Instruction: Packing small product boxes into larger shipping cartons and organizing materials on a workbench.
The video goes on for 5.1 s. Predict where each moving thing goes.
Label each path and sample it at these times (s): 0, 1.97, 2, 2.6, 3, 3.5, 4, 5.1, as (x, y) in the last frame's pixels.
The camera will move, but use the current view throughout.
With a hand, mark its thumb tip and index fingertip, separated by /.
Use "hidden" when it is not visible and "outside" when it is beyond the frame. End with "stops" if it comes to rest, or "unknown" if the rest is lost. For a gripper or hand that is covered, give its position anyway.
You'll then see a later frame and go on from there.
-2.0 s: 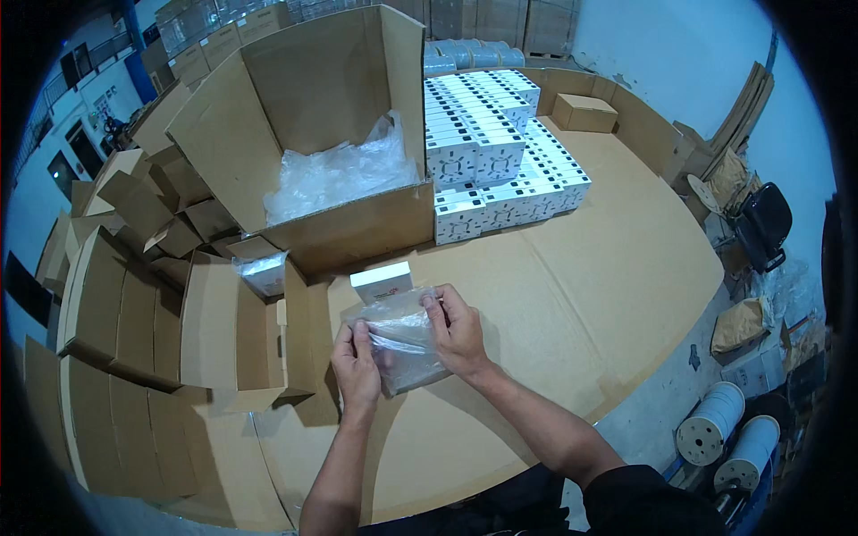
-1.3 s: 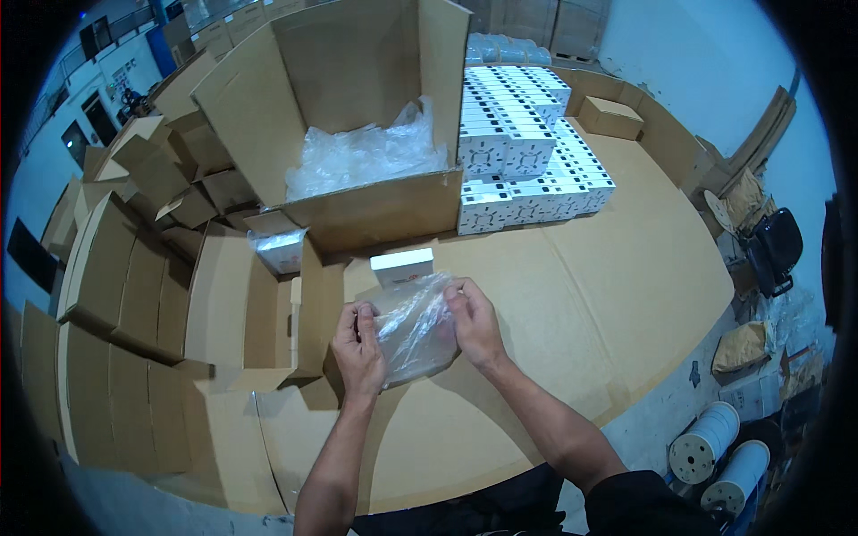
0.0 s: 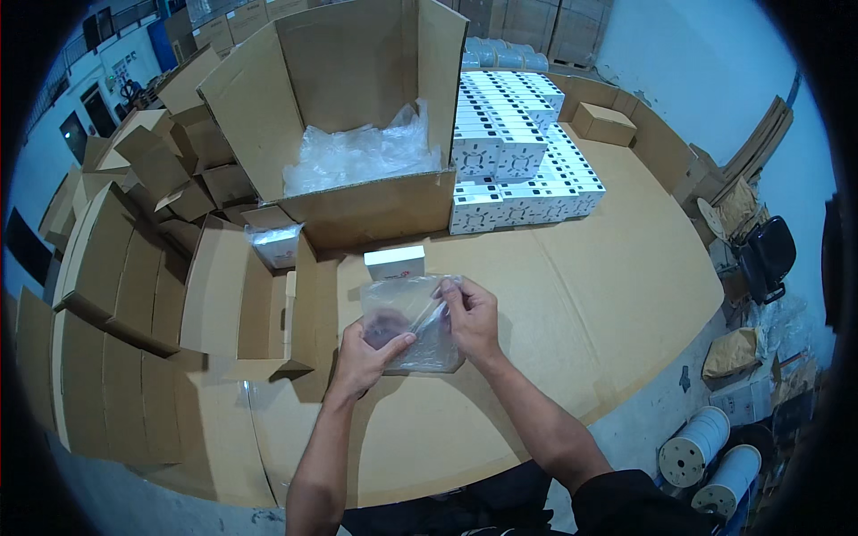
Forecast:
clear plastic bag: (410, 323) (397, 321) (397, 321) (403, 309) (397, 310) (393, 317) (412, 323) (394, 307)
small white product box with logo: (395, 264) (395, 264) (395, 264) (395, 264) (395, 264) (395, 264) (397, 270) (411, 231)
left hand: (414, 336)/(405, 323) (424, 352)/(408, 323) (423, 353)/(408, 323) (411, 352)/(399, 319) (410, 351)/(398, 319) (410, 354)/(399, 320) (413, 353)/(402, 316) (399, 340)/(384, 314)
right hand: (442, 283)/(436, 297) (412, 319)/(404, 308) (412, 321)/(404, 309) (452, 246)/(439, 232) (416, 298)/(417, 288) (408, 311)/(405, 301) (424, 283)/(410, 297) (438, 243)/(447, 225)

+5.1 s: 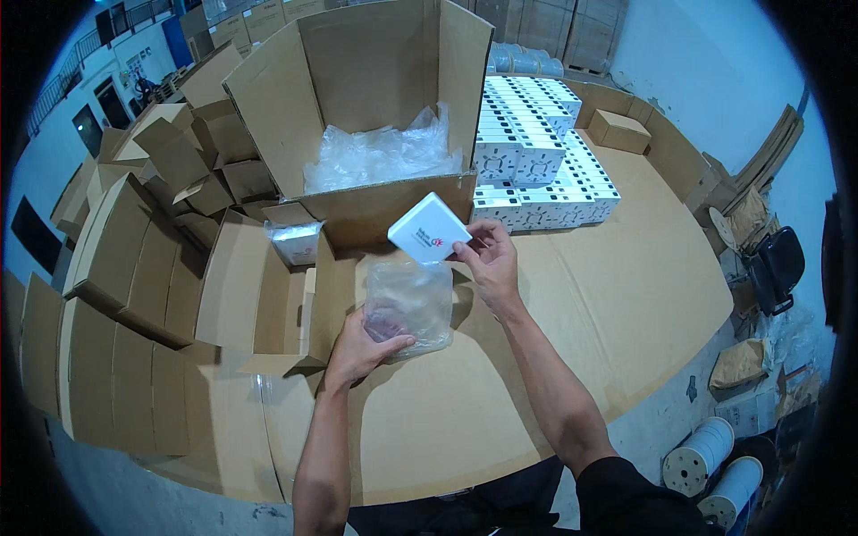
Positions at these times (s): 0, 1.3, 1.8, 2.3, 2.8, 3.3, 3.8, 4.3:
clear plastic bag: (410, 307) (413, 315) (415, 308) (406, 298) (406, 300) (404, 289) (411, 300) (411, 299)
small white product box with logo: (429, 232) (419, 274) (411, 290) (406, 292) (409, 308) (407, 299) (415, 304) (414, 302)
left hand: (415, 339)/(401, 314) (416, 340)/(401, 307) (401, 303)/(402, 298) (393, 295)/(390, 285) (365, 289)/(382, 281) (392, 296)/(387, 281) (392, 301)/(391, 299) (379, 291)/(365, 289)
right hand: (455, 244)/(465, 227) (447, 262)/(455, 252) (439, 263)/(442, 258) (428, 271)/(419, 267) (438, 267)/(419, 263) (420, 289)/(414, 267) (428, 297)/(428, 294) (432, 283)/(438, 274)

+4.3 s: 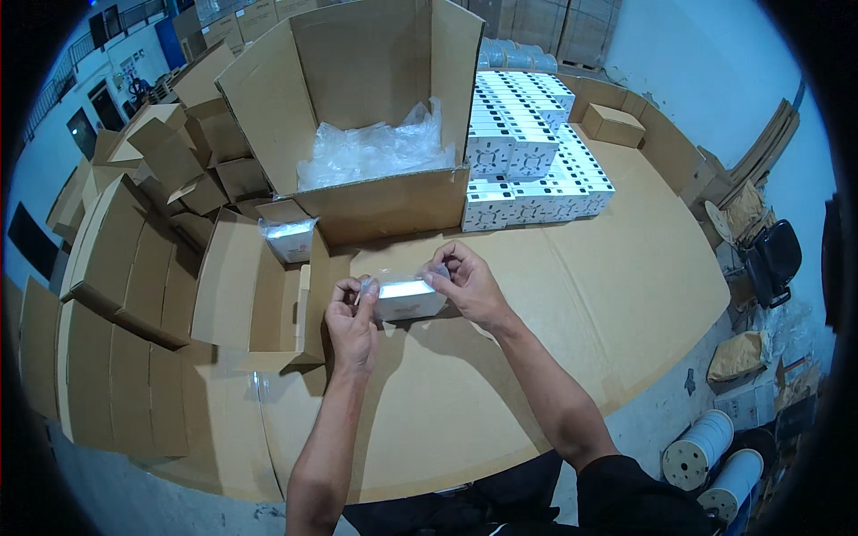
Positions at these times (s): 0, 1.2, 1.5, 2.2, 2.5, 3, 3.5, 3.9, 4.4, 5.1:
clear plastic bag: (406, 293) (413, 293) (411, 294) (406, 297) (402, 293) (293, 221) (280, 238) (282, 242) stops
small white product box with logo: (409, 297) (416, 296) (411, 296) (408, 299) (405, 292) (300, 219) (284, 238) (286, 244) stops
left hand: (374, 287)/(360, 285) (404, 306)/(398, 288) (397, 301)/(389, 281) (404, 297)/(396, 276) (393, 320)/(370, 287) (392, 437)/(372, 404) (393, 437)/(375, 405) (392, 435)/(374, 404) (391, 435)/(371, 404) (426, 325)/(422, 295)
right hand: (427, 277)/(433, 268) (424, 296)/(414, 277) (424, 293)/(418, 276) (429, 292)/(422, 275) (433, 287)/(426, 271) (341, 219)/(340, 198) (310, 220)/(302, 208) (312, 233)/(303, 221) (314, 239)/(311, 238) (498, 220)/(490, 211)

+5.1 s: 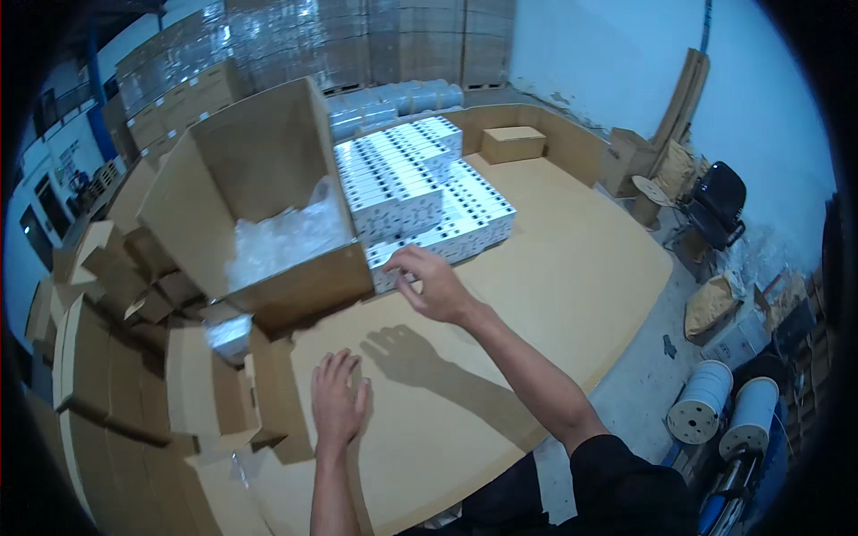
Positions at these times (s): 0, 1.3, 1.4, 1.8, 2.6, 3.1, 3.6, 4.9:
small white product box with logo: hidden (457, 154) (466, 152) (487, 185) (334, 349) (339, 337) stops
left hand: (366, 385)/(355, 360) (354, 359)/(348, 340) (353, 361)/(349, 342) (356, 360)/(351, 340) (304, 353)/(313, 345) (330, 357)/(316, 337) (334, 355)/(318, 338) (235, 240)/(236, 237)
right hand: (399, 280)/(389, 273) (466, 156)/(461, 149) (471, 158)/(471, 148) (497, 190)/(500, 175) (358, 353)/(344, 337) (367, 339)/(365, 316) (378, 341)/(365, 316) (397, 332)/(390, 321)

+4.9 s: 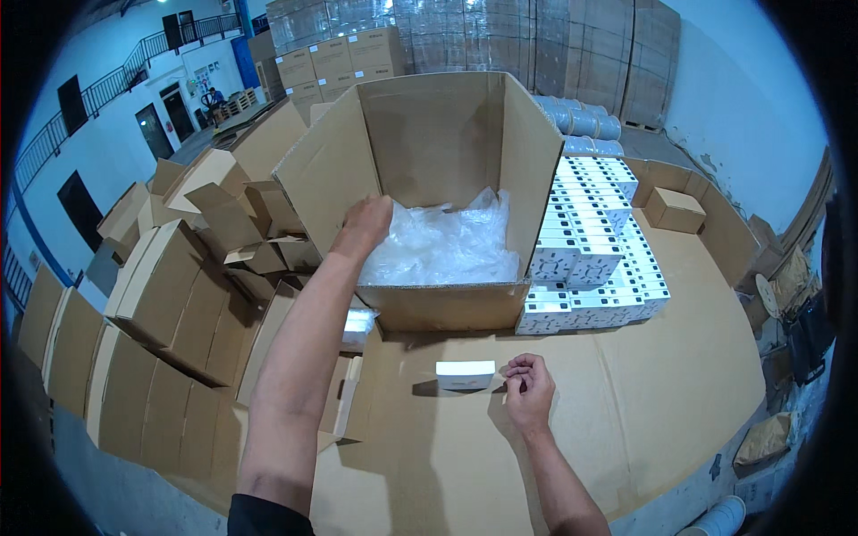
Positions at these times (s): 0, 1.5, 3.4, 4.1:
clear plastic bag: (394, 222) (451, 404) (472, 427) (449, 417)
left hand: (378, 218)/(380, 214) (417, 401)/(415, 380) (445, 414)/(448, 417) (434, 405)/(432, 402)
right hand: (516, 376)/(515, 363) (475, 415)/(475, 397) (505, 395)/(500, 391) (487, 401)/(484, 410)

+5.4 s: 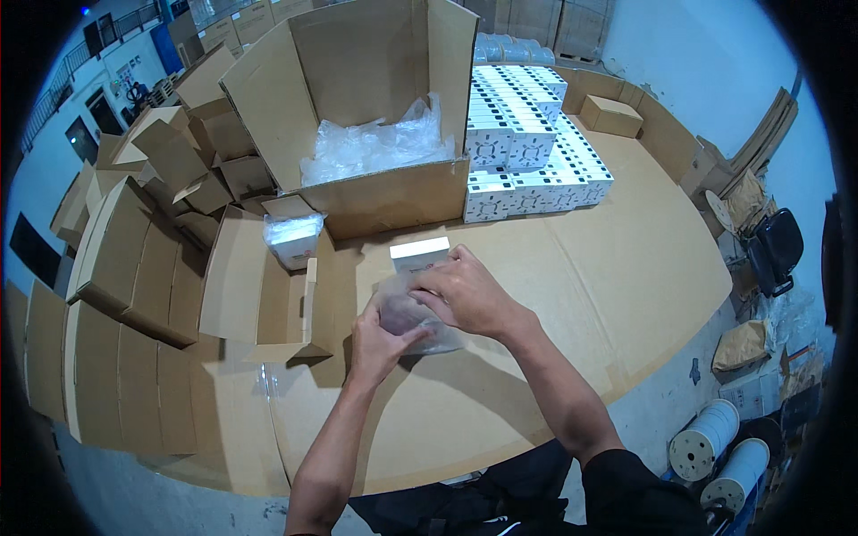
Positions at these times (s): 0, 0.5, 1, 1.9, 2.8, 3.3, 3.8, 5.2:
small white product box with logo: (420, 255) (420, 255) (418, 258) (432, 214) (417, 244) (414, 271) (401, 279) (410, 282)
clear plastic bag: (416, 318) (416, 304) (408, 300) (410, 299) (408, 300) (409, 303) (404, 295) (404, 277)
left hand: (430, 327)/(403, 299) (435, 336)/(407, 305) (423, 333)/(400, 301) (424, 336)/(402, 301) (420, 332)/(398, 302) (421, 333)/(396, 299) (394, 286)/(394, 284) (401, 280)/(395, 266)
right hand: (419, 298)/(416, 288) (428, 260)/(420, 263) (454, 249)/(445, 227) (461, 230)/(469, 223) (451, 246)/(459, 237) (440, 259)/(449, 248) (426, 260)/(429, 251) (422, 269)/(414, 257)

